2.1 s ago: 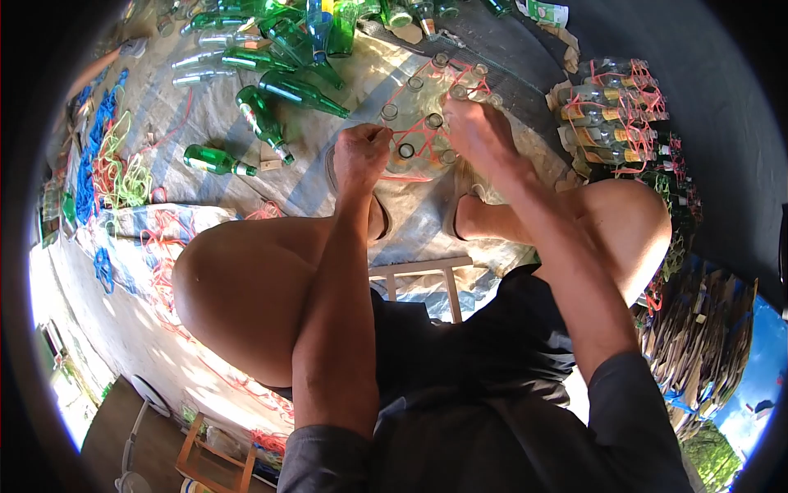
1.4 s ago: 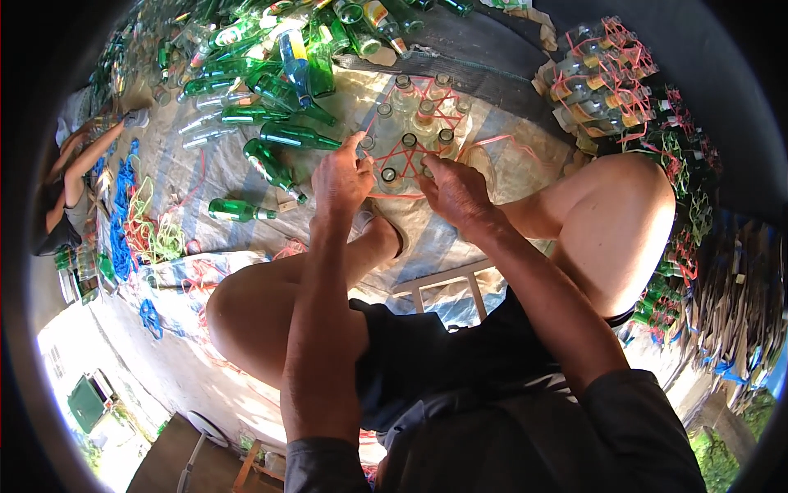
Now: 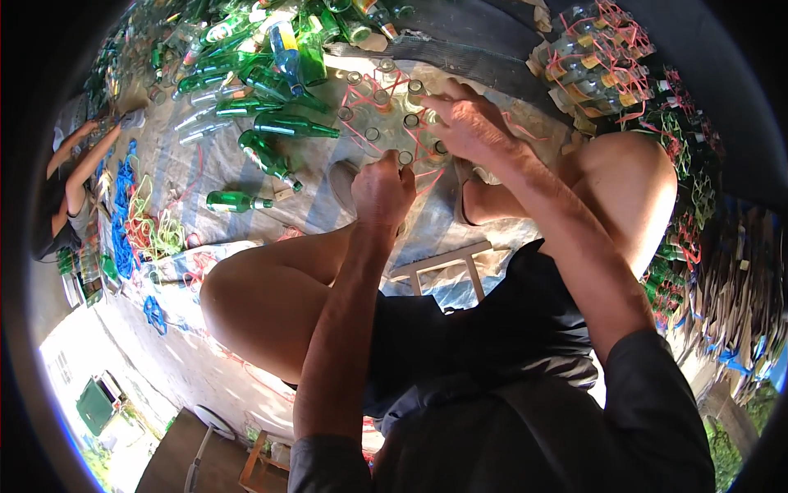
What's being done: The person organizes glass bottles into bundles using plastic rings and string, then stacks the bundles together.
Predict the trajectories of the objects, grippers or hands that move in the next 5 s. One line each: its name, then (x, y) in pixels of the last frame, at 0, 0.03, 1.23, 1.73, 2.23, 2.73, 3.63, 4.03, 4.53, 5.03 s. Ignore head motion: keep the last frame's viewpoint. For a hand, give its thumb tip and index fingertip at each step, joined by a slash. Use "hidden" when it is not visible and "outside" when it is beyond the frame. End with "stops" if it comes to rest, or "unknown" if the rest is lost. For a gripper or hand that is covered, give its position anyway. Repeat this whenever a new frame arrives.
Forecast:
red plastic string: (416, 150) (417, 152) (408, 177) (410, 176) (409, 176) (398, 157) (402, 147) (407, 145) (409, 146) (415, 140)
left hand: (407, 167)/(398, 161) (406, 167)/(396, 162) (391, 146)/(387, 146) (385, 159)/(381, 158) (394, 161)/(394, 161) (395, 155)/(394, 157) (405, 142)/(402, 148) (408, 144)/(405, 150) (398, 155)/(392, 165) (404, 144)/(404, 148)
right hand: (438, 127)/(424, 104) (431, 131)/(419, 104) (426, 151)/(412, 130) (427, 154)/(412, 125) (429, 148)/(417, 123) (416, 142)/(396, 148) (418, 138)/(403, 140) (423, 139)/(417, 137) (423, 136)/(419, 131) (436, 128)/(437, 125)

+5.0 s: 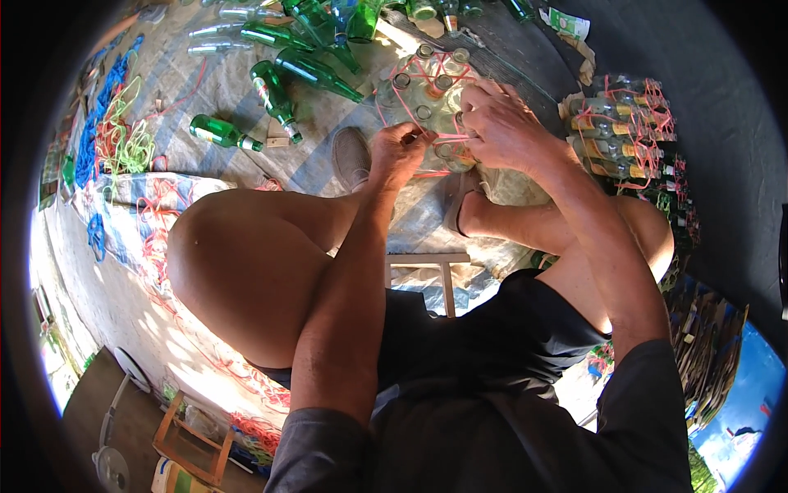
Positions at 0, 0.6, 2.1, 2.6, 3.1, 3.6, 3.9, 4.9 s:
bundle of clear glass bottles: (436, 104) (436, 104) (448, 106) (445, 106) (447, 112) (450, 129) (455, 130) (456, 130)
red plastic string: (448, 137) (450, 134) (439, 130) (430, 126) (420, 131) (447, 153) (442, 160) (442, 153)
left hand: (432, 135)/(428, 139) (433, 137)/(436, 140) (415, 131)/(403, 116) (408, 127)/(400, 103) (401, 132)/(400, 111) (426, 162)/(429, 143) (427, 162)/(441, 149) (427, 162)/(429, 149)
right hand: (478, 134)/(480, 131) (483, 116)/(488, 114) (463, 151)/(473, 144) (455, 153)/(467, 150) (463, 155)/(468, 151) (492, 147)/(482, 129) (459, 147)/(458, 127) (445, 162)/(454, 132)

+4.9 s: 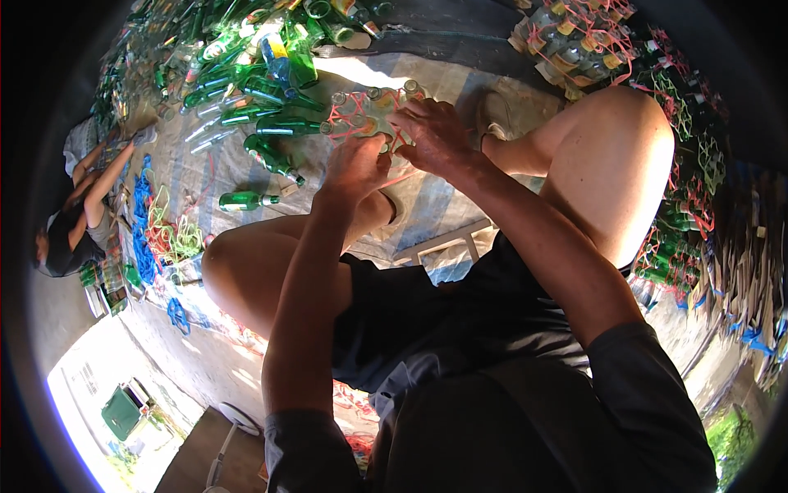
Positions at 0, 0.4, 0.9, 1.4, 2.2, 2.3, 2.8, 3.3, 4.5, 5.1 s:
bundle of clear glass bottles: (380, 120) (381, 122) (381, 122) (386, 117) (375, 123) (374, 123) (369, 126) (362, 129) stops
red plastic string: (396, 142) (396, 144) (396, 142) (397, 139) (381, 165) (383, 168) (380, 168) (382, 156) (386, 143) (389, 132)
left hand: (386, 155)/(384, 144) (382, 151)/(381, 140) (382, 151)/(383, 144) (380, 131)/(382, 133) (365, 147)/(364, 150) (365, 147)/(365, 147) (370, 165)/(370, 164) (379, 160)/(382, 157) (383, 147)/(391, 153) (389, 149)/(394, 153)
right hand: (403, 148)/(391, 120) (403, 149)/(392, 121) (406, 145)/(394, 123) (410, 146)/(397, 125) (405, 148)/(393, 120) (403, 148)/(393, 119) (405, 147)/(391, 119) (393, 130)/(375, 130) (394, 127)/(379, 132) (390, 113)/(389, 110)

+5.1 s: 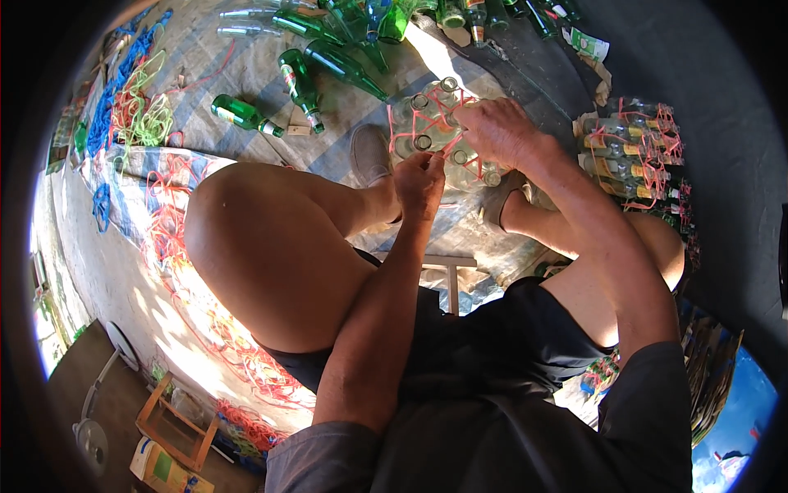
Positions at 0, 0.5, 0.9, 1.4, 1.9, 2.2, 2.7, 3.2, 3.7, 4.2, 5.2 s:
bundle of clear glass bottles: (448, 131) (448, 131) (448, 131) (448, 131) (448, 131) (448, 131) (463, 132) (461, 135) (466, 137) (465, 138) (471, 141)
red plastic string: (452, 142) (454, 139) (449, 139) (443, 137) (439, 143) (433, 149) (437, 150) (428, 153) (427, 155) (433, 163) (446, 185)
left hand: (439, 156)/(438, 161) (436, 158)/(440, 165) (435, 158)/(438, 165) (435, 158)/(439, 165) (434, 160)/(433, 165) (427, 162)/(425, 172) (429, 159)/(430, 165) (422, 159)/(421, 163) (421, 161)/(420, 166) (430, 174)/(427, 176) (456, 196)/(457, 196)
right hand: (471, 128)/(471, 124) (472, 117)/(472, 113) (465, 109)/(464, 105) (452, 107)/(455, 103) (455, 107)/(454, 110) (453, 109)/(454, 109) (453, 168)/(463, 154) (470, 179)/(485, 160) (469, 175)/(482, 165) (474, 174)/(484, 153) (449, 177)/(441, 186)

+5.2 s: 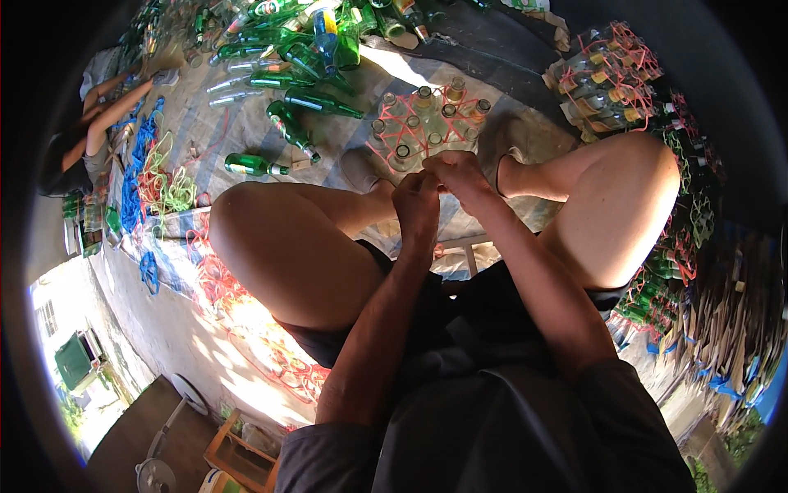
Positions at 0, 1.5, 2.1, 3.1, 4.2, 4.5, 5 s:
red plastic string: (425, 168) (425, 154) stops
left hand: (434, 174)/(439, 175) (418, 157)/(418, 152) (415, 147)/(418, 145) (416, 144)/(420, 144) (415, 144)/(421, 139) (419, 148)/(420, 143) (410, 147)/(414, 147)
right hand: (425, 160)/(422, 171) (420, 158)/(424, 169) (428, 154)/(435, 166) (435, 126)/(434, 122) (423, 139)/(430, 126) stops

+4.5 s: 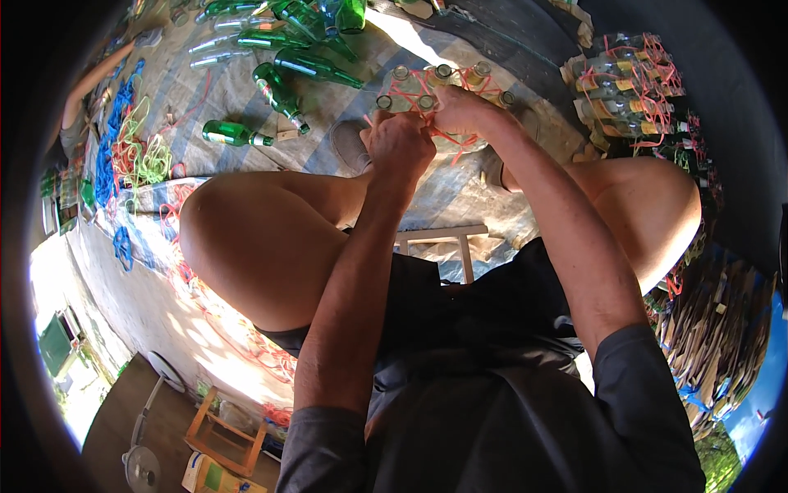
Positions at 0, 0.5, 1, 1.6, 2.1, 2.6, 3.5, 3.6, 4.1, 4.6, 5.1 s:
red plastic string: (441, 133) (437, 135) (432, 135) (426, 127) (425, 127) (424, 126) (425, 127) (425, 131) (431, 139) stops
right hand: (426, 121)/(434, 104) (425, 123)/(431, 104) (418, 125)/(429, 108) (439, 120)/(436, 103) (430, 130)/(426, 125) (426, 126)/(422, 125) (433, 134)/(431, 129) (437, 139)/(431, 133) (445, 157)/(440, 153) (442, 180)/(435, 176) (441, 184)/(435, 180)

